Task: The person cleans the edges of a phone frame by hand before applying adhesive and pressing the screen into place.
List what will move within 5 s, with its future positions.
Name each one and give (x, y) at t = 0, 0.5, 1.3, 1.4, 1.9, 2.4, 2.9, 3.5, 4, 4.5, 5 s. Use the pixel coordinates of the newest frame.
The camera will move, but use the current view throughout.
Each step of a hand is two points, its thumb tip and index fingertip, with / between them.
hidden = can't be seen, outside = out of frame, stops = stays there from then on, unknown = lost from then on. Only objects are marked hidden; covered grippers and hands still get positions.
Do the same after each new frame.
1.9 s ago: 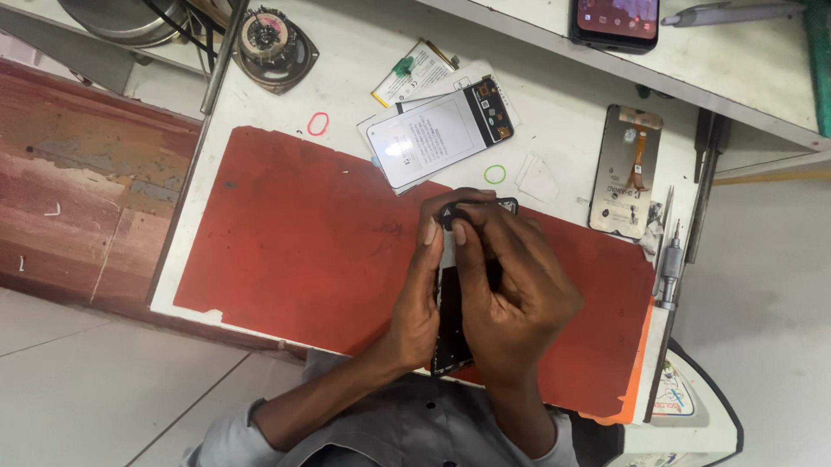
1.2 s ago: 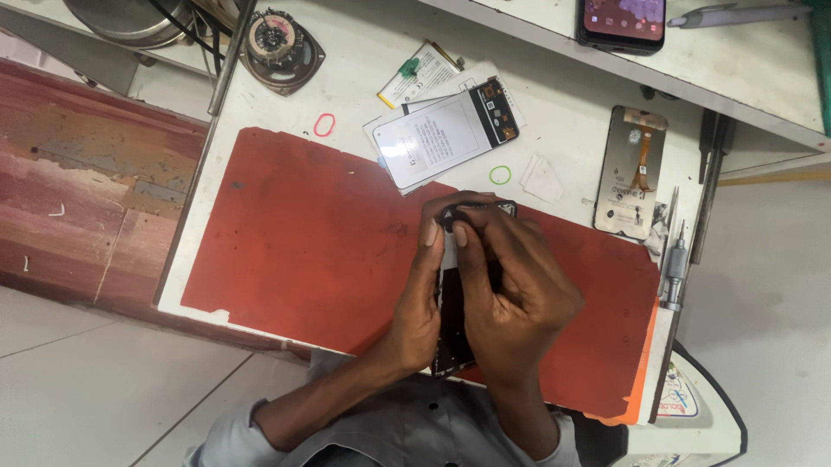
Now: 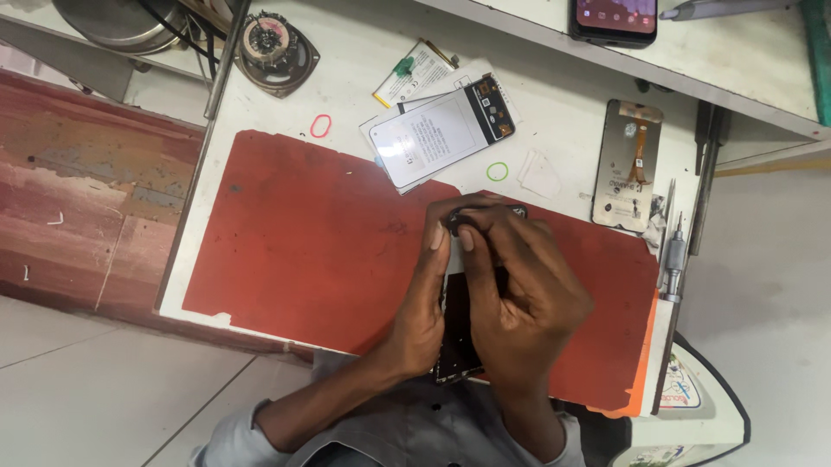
small black scraping pick: (460, 222) (474, 224) (470, 221) (475, 215) (480, 216) (490, 217) (485, 219) (486, 219) (486, 224) (476, 229) (465, 241)
left hand: (453, 270)/(454, 217) (449, 285)/(456, 221) (471, 294)/(451, 218) (467, 290)/(457, 216) (472, 295)/(460, 214) (477, 294)/(459, 207) (474, 303)/(455, 221) (491, 299)/(478, 206) (462, 205)/(532, 186) (473, 232)/(524, 190) (469, 293)/(455, 208)
right hand: (470, 229)/(479, 210) (481, 233)/(488, 210) (478, 228)/(480, 203) (481, 222)/(487, 198) (489, 223)/(499, 203) (498, 226)/(514, 204) (490, 221)/(507, 200) (494, 221)/(508, 200) (495, 228)/(507, 207) (490, 234)/(500, 213) (479, 241)/(487, 226)

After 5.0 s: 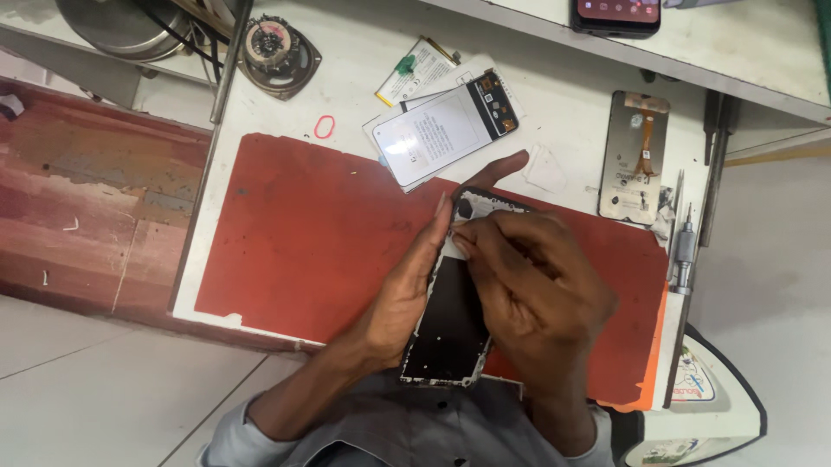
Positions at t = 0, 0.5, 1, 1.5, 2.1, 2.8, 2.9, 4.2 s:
small black scraping pick: (457, 232) (453, 232) (468, 206) (480, 201) (451, 235) (447, 253) (448, 249) (463, 208)
left hand: (467, 286)/(451, 202) (430, 205)/(499, 185) (445, 205)/(510, 170) (484, 274)/(475, 188) (443, 195)/(499, 174) (424, 180)/(502, 159) (412, 184)/(506, 167) (446, 240)/(482, 181)
right hand: (471, 232)/(478, 216) (466, 233)/(473, 215) (478, 219)/(490, 205) (490, 217)/(503, 202) (465, 248)/(470, 231) (473, 253)/(477, 239) (533, 232)/(545, 225) (473, 213)/(489, 188)

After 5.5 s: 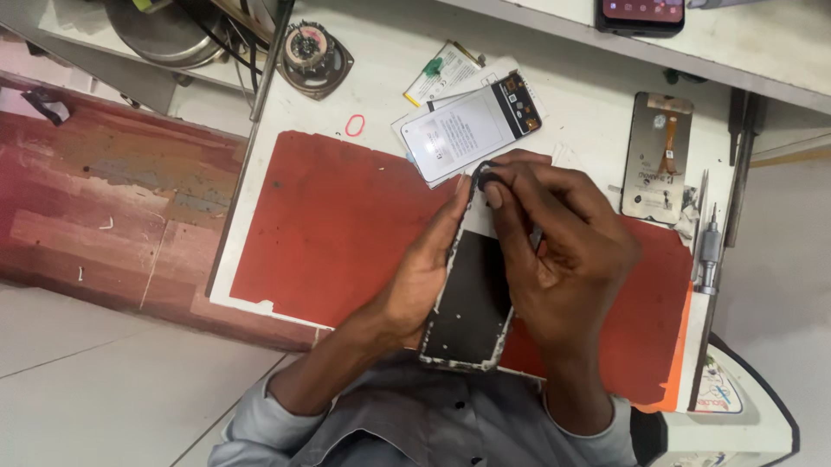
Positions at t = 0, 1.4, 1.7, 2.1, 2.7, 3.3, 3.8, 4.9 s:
small black scraping pick: (488, 180) (481, 210) (484, 210) (467, 228) (471, 228) (461, 249) (452, 266) (494, 250)
left hand: (477, 249)/(472, 182) (453, 199)/(523, 190) (463, 177)/(539, 178) (453, 182)/(523, 186) (457, 178)/(531, 185) (453, 185)/(526, 187) (442, 200)/(503, 214) (453, 176)/(529, 186)
right hand: (493, 192)/(499, 171) (487, 222)/(493, 203) (489, 224)/(498, 202) (478, 240)/(482, 217) (482, 240)/(489, 217) (478, 252)/(479, 231) (459, 273)/(461, 251) (502, 263)/(517, 236)

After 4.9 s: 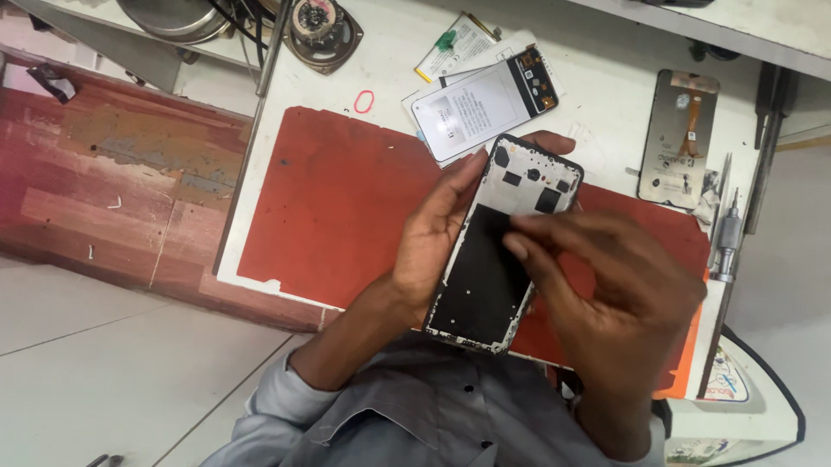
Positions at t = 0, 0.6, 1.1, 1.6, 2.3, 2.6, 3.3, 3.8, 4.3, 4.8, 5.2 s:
black and silver phone frame: (503, 244) (503, 229) (500, 253) (500, 250) (488, 255) (494, 254) (492, 255) (495, 258) (489, 256) (490, 256) (498, 267)
small black scraping pick: (509, 231) (532, 227) (517, 162) (512, 157) (488, 185) (502, 170) (504, 169) (501, 184) (489, 192) (492, 195) (502, 186)
left hand: (467, 154)/(547, 164) (464, 144)/(551, 136) (464, 172)/(529, 182) (458, 179)/(522, 176) (458, 167)/(539, 169) (456, 191)/(503, 177) (458, 196)/(498, 171) (487, 233)/(494, 171) (478, 213)/(512, 181) (497, 256)/(489, 176) (510, 268)/(492, 176)
right hand: (517, 245)/(534, 215) (539, 233)/(557, 205) (522, 178)/(543, 150) (517, 169)/(536, 138) (502, 193)/(509, 172) (508, 180)/(514, 162) (510, 183)/(522, 158) (506, 188)/(516, 168) (499, 201)/(507, 181) (501, 202)/(513, 189) (511, 190)/(520, 178)

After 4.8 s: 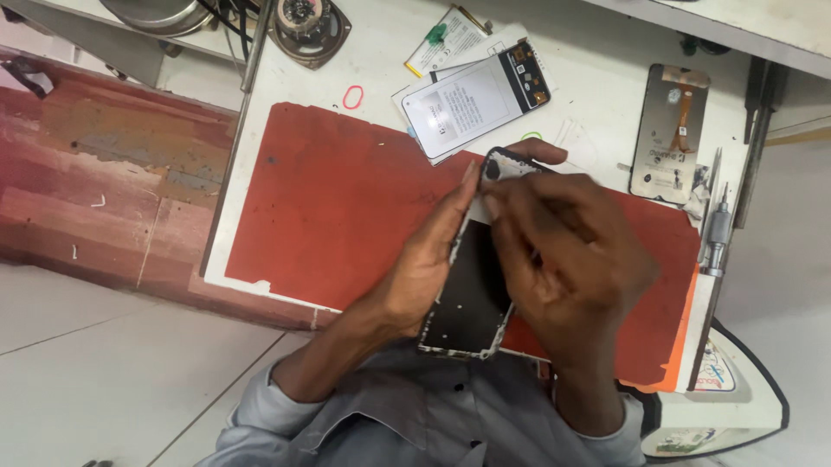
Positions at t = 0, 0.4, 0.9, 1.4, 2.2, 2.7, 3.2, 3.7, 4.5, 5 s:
black and silver phone frame: (487, 253) (494, 265) (492, 258) (491, 257) (496, 267) (500, 266) (494, 271) (496, 264) (501, 258) (501, 255)
small black scraping pick: (488, 192) (498, 183) (508, 172) (508, 155) (524, 168) (519, 159) (499, 184) (504, 186) (498, 191) (490, 195)
left hand: (493, 254)/(486, 170) (507, 265)/(488, 170) (483, 243)/(484, 162) (486, 241)/(485, 162) (464, 191)/(519, 180) (467, 200)/(518, 182) (500, 269)/(486, 175) (488, 224)/(505, 166) (467, 170)/(521, 187) (466, 166)/(522, 192)
right hand: (497, 199)/(509, 186) (507, 187)/(517, 175) (517, 181)/(547, 156) (513, 166)/(532, 147) (526, 175)/(543, 150) (524, 170)/(542, 141) (507, 191)/(513, 170) (509, 194)/(522, 175) (506, 201)/(520, 174) (499, 205)/(512, 184)

